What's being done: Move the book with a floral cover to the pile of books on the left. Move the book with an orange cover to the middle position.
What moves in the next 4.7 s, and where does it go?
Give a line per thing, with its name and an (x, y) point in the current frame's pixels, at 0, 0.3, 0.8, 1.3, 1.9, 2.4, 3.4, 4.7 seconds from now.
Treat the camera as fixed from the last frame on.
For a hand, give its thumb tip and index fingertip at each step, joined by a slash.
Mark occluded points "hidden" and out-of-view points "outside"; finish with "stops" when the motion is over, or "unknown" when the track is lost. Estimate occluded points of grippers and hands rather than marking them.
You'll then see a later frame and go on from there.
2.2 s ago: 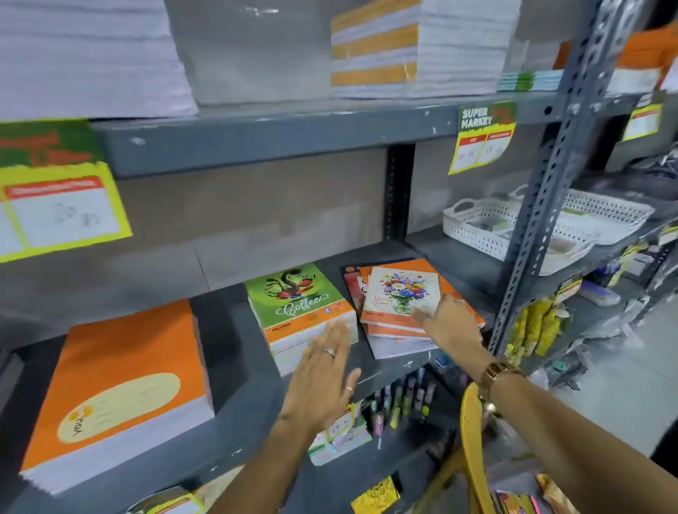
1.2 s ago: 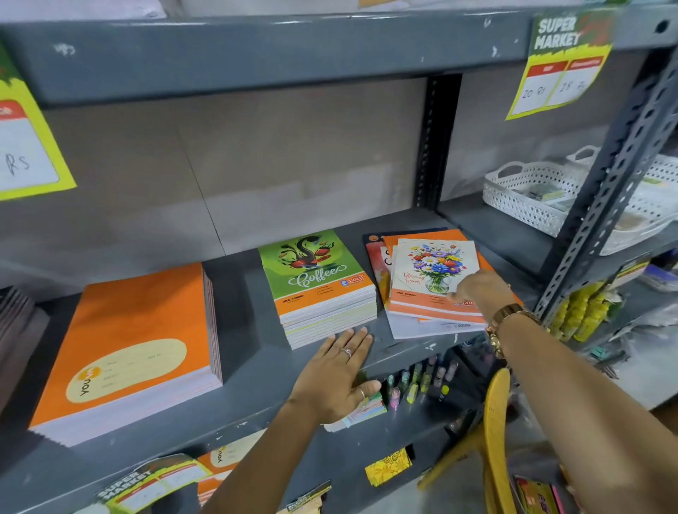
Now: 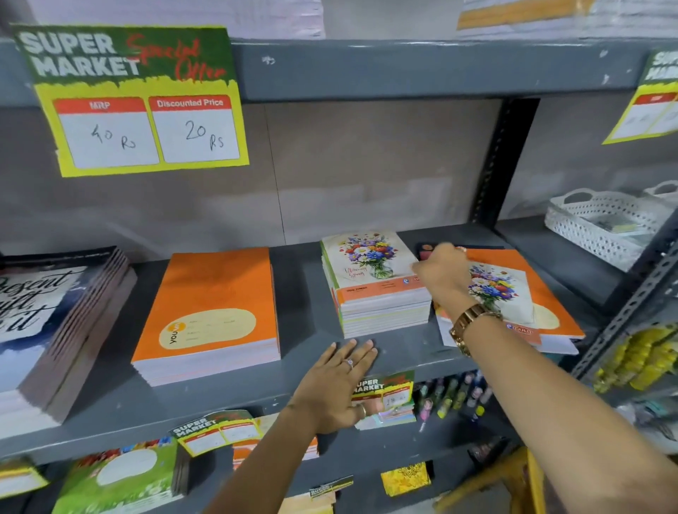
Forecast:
floral cover notebook: (498, 295) (482, 294) (488, 294) (478, 204) (372, 258) stops
orange cover notebook: (533, 288) (533, 288) (533, 288) (533, 288) (533, 288) (503, 288) (532, 238) (203, 297)
left hand: (375, 399)/(378, 341) (395, 394)/(384, 340) (412, 385)/(403, 331) (408, 391)/(397, 337) (406, 393)/(397, 337) (435, 358)/(423, 326) (480, 289)/(479, 285) (144, 341)/(144, 348)
right hand: (419, 264)/(432, 261) (485, 291)/(505, 294) (480, 310)/(521, 319) (515, 198)/(534, 183) (403, 259)/(430, 254) (526, 314)/(543, 315) (583, 270)/(589, 263) (258, 306)/(271, 311)

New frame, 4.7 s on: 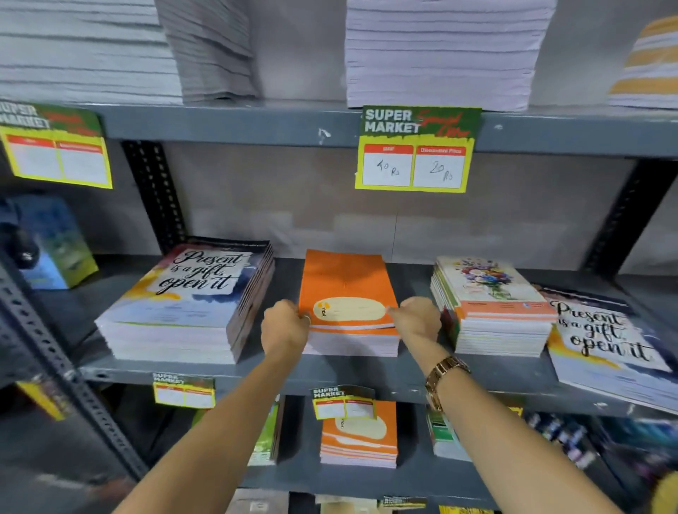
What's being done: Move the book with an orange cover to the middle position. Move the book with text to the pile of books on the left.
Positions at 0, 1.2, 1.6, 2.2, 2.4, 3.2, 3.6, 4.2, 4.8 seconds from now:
notebook with 'Present is a gift' text: (602, 341) (602, 343) (606, 344) (662, 320) (613, 278) (276, 239) (196, 264) (187, 277) (192, 281)
left hand: (305, 314)/(301, 319) (583, 385)/(568, 356) (578, 361)/(551, 347) (594, 344)/(597, 341) (550, 318)/(527, 307) (206, 291)/(207, 283) (120, 308)/(107, 308) (110, 309)/(100, 308) (138, 316)/(145, 293)
right hand: (388, 305)/(396, 312) outside outside outside outside (333, 278)/(329, 276) (244, 297)/(242, 296) (225, 305)/(236, 289) (199, 320)/(213, 292)

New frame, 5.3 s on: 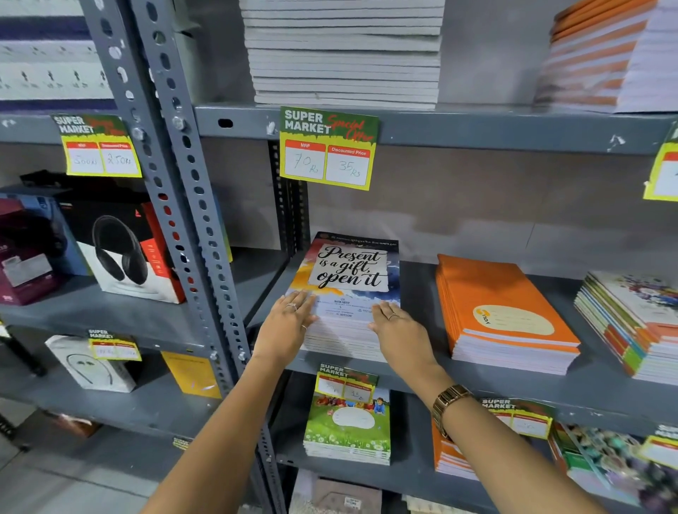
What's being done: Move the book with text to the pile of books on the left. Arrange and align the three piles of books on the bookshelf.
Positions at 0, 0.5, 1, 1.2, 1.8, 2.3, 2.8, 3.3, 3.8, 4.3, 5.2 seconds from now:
left hand: (313, 309)/(314, 288) (314, 311)/(314, 291) (336, 320)/(330, 293) (378, 321)/(376, 291) (486, 330)/(485, 302) (478, 333)/(485, 303) (477, 334)/(487, 305) (540, 335)/(490, 323) (632, 335)/(615, 299) outside/(645, 314) (658, 355)/(647, 317)
right hand: (374, 345)/(382, 322) (376, 357)/(384, 330) (417, 328)/(429, 331) (481, 334)/(489, 337) (539, 340)/(537, 311) (538, 358)/(540, 334) (543, 379)/(545, 350) (619, 355)/(626, 347) outside outside outside

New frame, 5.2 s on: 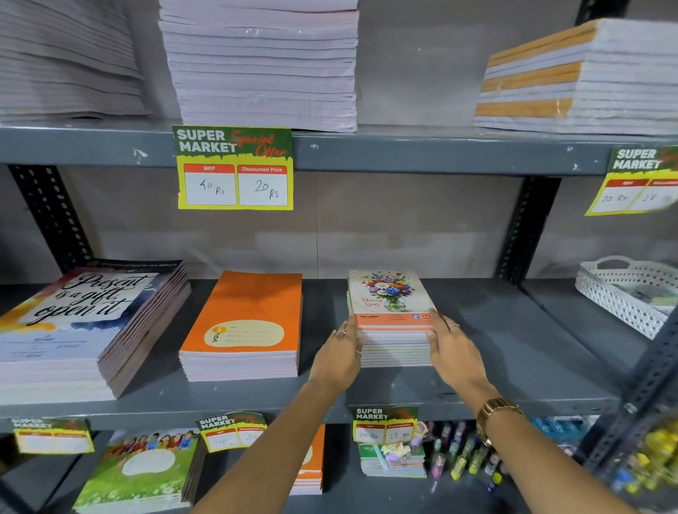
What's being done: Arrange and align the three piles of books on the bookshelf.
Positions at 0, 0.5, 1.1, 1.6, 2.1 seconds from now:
left hand: (358, 344)/(356, 310) (358, 347)/(354, 309) (363, 338)/(365, 298) (361, 332)/(368, 298) (369, 334)/(368, 303)
right hand: (432, 330)/(433, 308) (434, 331)/(433, 311) (421, 329)/(418, 302) (422, 335)/(417, 314) (418, 331)/(415, 304)

